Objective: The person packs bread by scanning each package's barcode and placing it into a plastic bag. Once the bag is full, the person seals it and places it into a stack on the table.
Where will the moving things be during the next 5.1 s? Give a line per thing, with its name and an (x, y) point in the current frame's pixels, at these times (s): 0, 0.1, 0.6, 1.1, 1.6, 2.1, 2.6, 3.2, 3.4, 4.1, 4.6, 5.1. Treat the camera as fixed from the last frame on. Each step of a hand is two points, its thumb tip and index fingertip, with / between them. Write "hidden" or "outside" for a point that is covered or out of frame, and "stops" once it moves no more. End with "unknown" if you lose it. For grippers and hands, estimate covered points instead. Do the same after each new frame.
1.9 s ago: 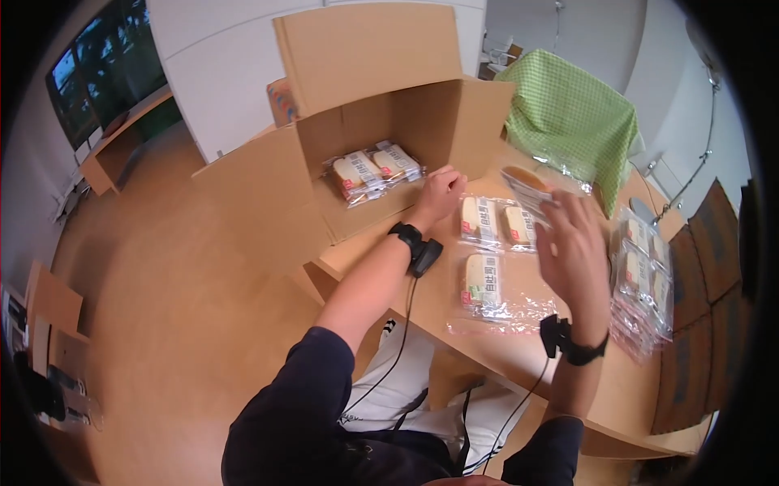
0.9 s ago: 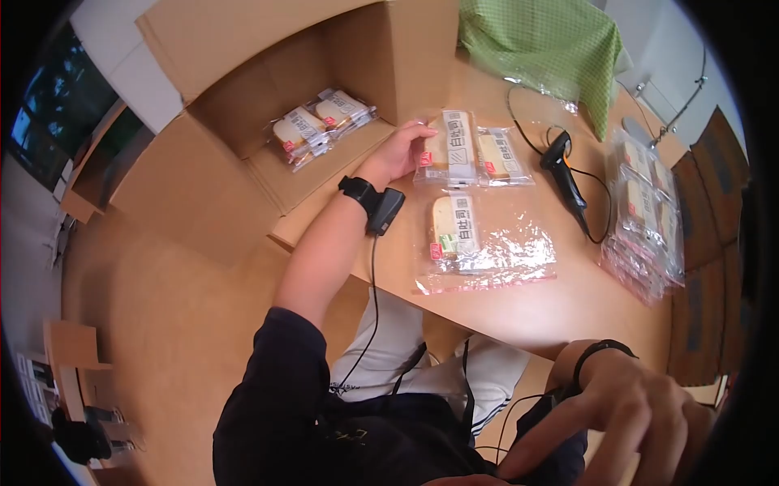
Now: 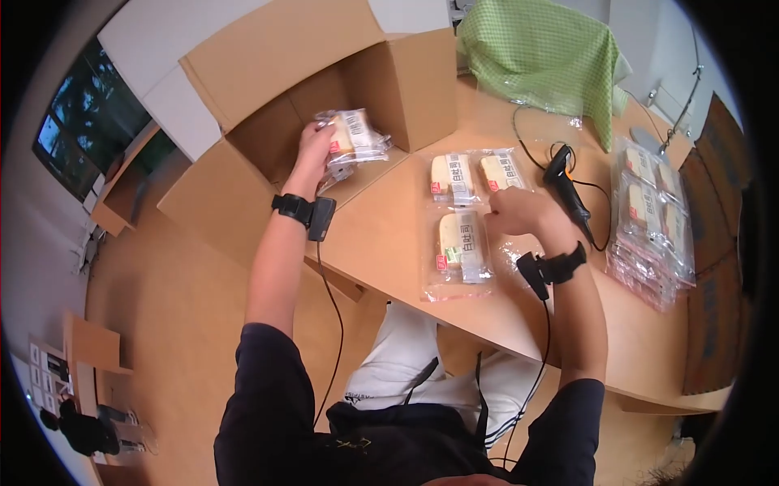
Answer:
wrapped bread slice with green sticker: (460, 244) (460, 244) (460, 244) (460, 244) (460, 244) (460, 244) (460, 244) (464, 230) (466, 228) (461, 295) (462, 162) (453, 153)
left hand: (334, 124)/(334, 123) (326, 126)/(326, 126) (338, 127)/(332, 123) (384, 135)/(382, 126) (454, 153)/(459, 156) (449, 157)/(455, 160) (449, 158)/(454, 161) (450, 158)/(454, 161) (449, 158)/(453, 161) (446, 157)/(451, 159) (430, 140)/(448, 155) (433, 145)/(448, 147)
right hand: (495, 220)/(503, 217) (491, 222)/(498, 221) (498, 233)/(504, 244) (497, 231)/(506, 244) (481, 289)/(485, 280) (479, 322)/(488, 294) (472, 326)/(487, 293) (473, 304)/(492, 269) (470, 293)/(492, 258) (478, 327)/(479, 317) (489, 207)/(479, 189) (462, 211)/(458, 193)

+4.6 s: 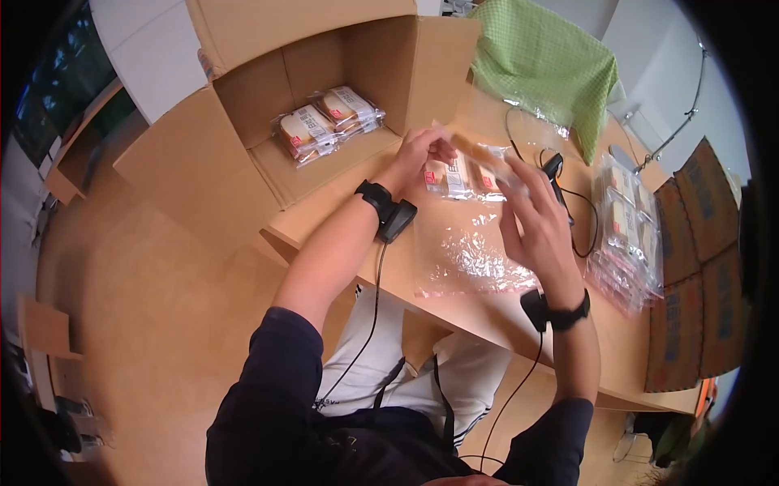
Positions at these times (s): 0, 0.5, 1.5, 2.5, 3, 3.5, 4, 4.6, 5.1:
wrapped bread slice with green sticker: (480, 156) (456, 143) (386, 125) (307, 128) (303, 123) stops
left hand: (436, 126)/(451, 145) (440, 132)/(453, 136) (375, 121)/(368, 102) (305, 120)/(286, 104) (442, 152)/(444, 141) (451, 154)/(453, 148) (442, 152)/(445, 146) stops
right hand: (511, 208)/(507, 189) (466, 205)/(464, 186) (489, 190)/(489, 202) (481, 197)/(478, 207) (478, 199)/(474, 208) (471, 203)/(469, 210) (455, 335)/(455, 309) (487, 326)/(500, 293) (500, 286)/(520, 257)

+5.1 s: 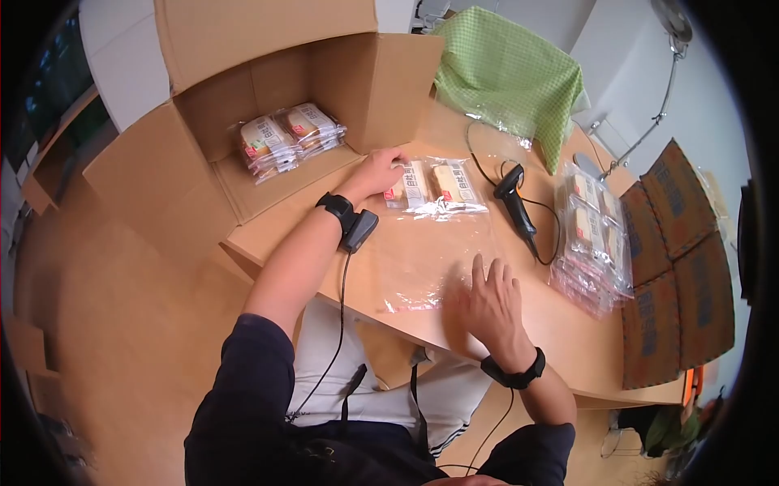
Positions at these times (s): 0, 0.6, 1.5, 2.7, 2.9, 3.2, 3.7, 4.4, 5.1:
wrapped bread slice: (407, 185) (407, 185) (409, 184) (307, 117) (307, 120) (305, 117) (312, 116) stops
clear plastic bag: (432, 239) (436, 233) (437, 230) (429, 258) (429, 254) (425, 259) (430, 232) (442, 239) (426, 233)
right hand: (460, 297)/(479, 267) (433, 250)/(445, 224) (402, 226)/(416, 207) (337, 138)/(330, 121) (332, 139)/(328, 122) (328, 143)/(330, 125) (412, 263)/(405, 247) (465, 321)/(465, 296) (437, 248)/(447, 216)

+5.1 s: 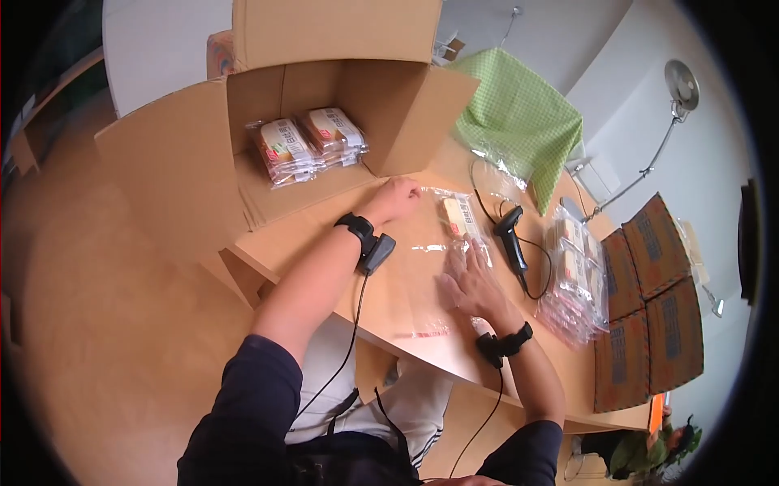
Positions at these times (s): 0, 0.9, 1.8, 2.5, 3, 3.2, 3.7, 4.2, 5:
wrapped bread slice: (460, 219) (452, 294) (286, 138) (283, 144) stops
clear plastic bag: (432, 261) (455, 258) (438, 274) (439, 270) (444, 274) (438, 274) (453, 255) (487, 211) (496, 157)
left hand: (416, 196)/(417, 194) (416, 195)/(413, 197) (416, 201)/(415, 201) (412, 186)/(413, 186) (413, 195)/(410, 185) (415, 199)/(406, 184) (419, 179)/(419, 180) (420, 172)/(421, 175) (455, 158)/(460, 157)
right hand: (446, 277)/(456, 248) (473, 330)/(477, 317) (312, 164)/(309, 159) (417, 236)/(417, 231) (493, 290)/(508, 289) (484, 293)/(504, 291) (512, 282)/(520, 274) (517, 288)/(506, 283) (506, 292)/(498, 289)

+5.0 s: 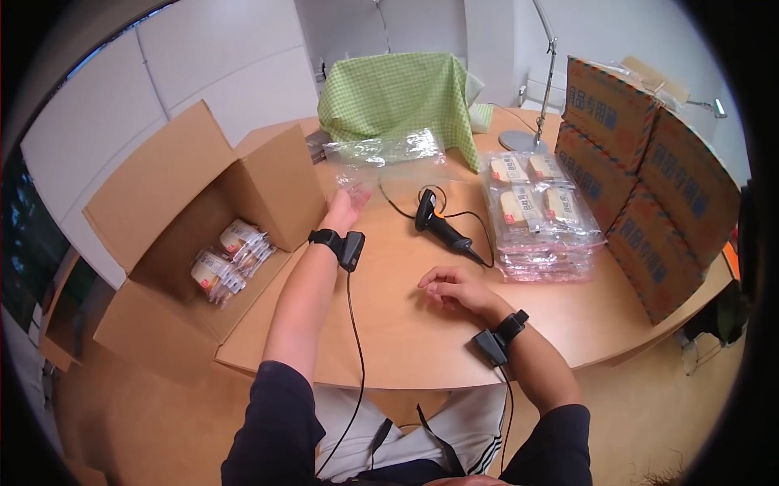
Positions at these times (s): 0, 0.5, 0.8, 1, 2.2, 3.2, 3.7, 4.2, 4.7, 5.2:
clear plastic bag: (383, 160) (389, 179) stops
left hand: (348, 189)/(354, 184) (352, 186)/(345, 182) (384, 208)/(383, 203) (299, 388)/(306, 395) (245, 448)/(277, 467) (268, 452)/(293, 460) (280, 473)/(301, 476) (395, 428)/(416, 409) (455, 467)/(479, 456) (392, 466)/(395, 458)

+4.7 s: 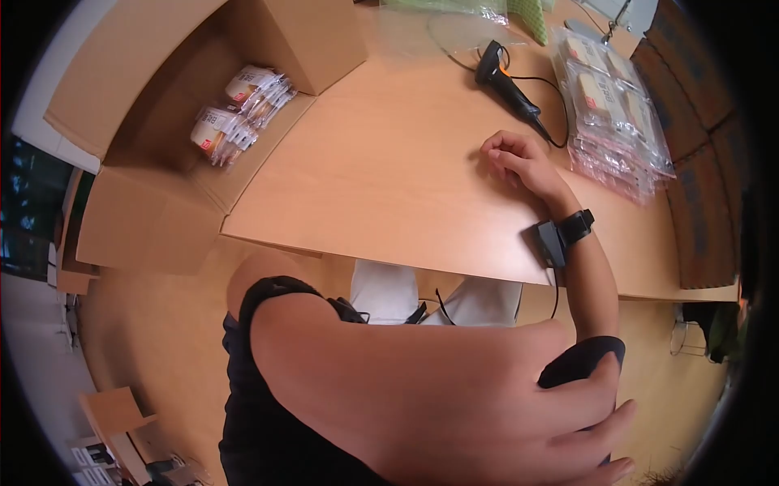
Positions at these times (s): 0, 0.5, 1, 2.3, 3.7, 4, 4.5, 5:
plastic bag of four bread slices: (611, 95) (611, 95) (611, 95) (612, 109) (422, 129) (423, 171) (431, 168) (433, 165)
left hand: (556, 431)/(594, 425) (481, 427)/(493, 421) (582, 131)/(543, 140) (593, 136)/(593, 156) (349, 156)/(350, 192) (367, 241)/(335, 260) (397, 97)/(398, 103) (391, 103)/(394, 107)
right hand: (492, 152)/(486, 155) (490, 153)/(484, 156) (586, 169)/(584, 146) (650, 191)/(656, 159) (506, 161)/(491, 132) (501, 249)/(493, 225) (481, 304)/(470, 275) (471, 277)/(466, 238)

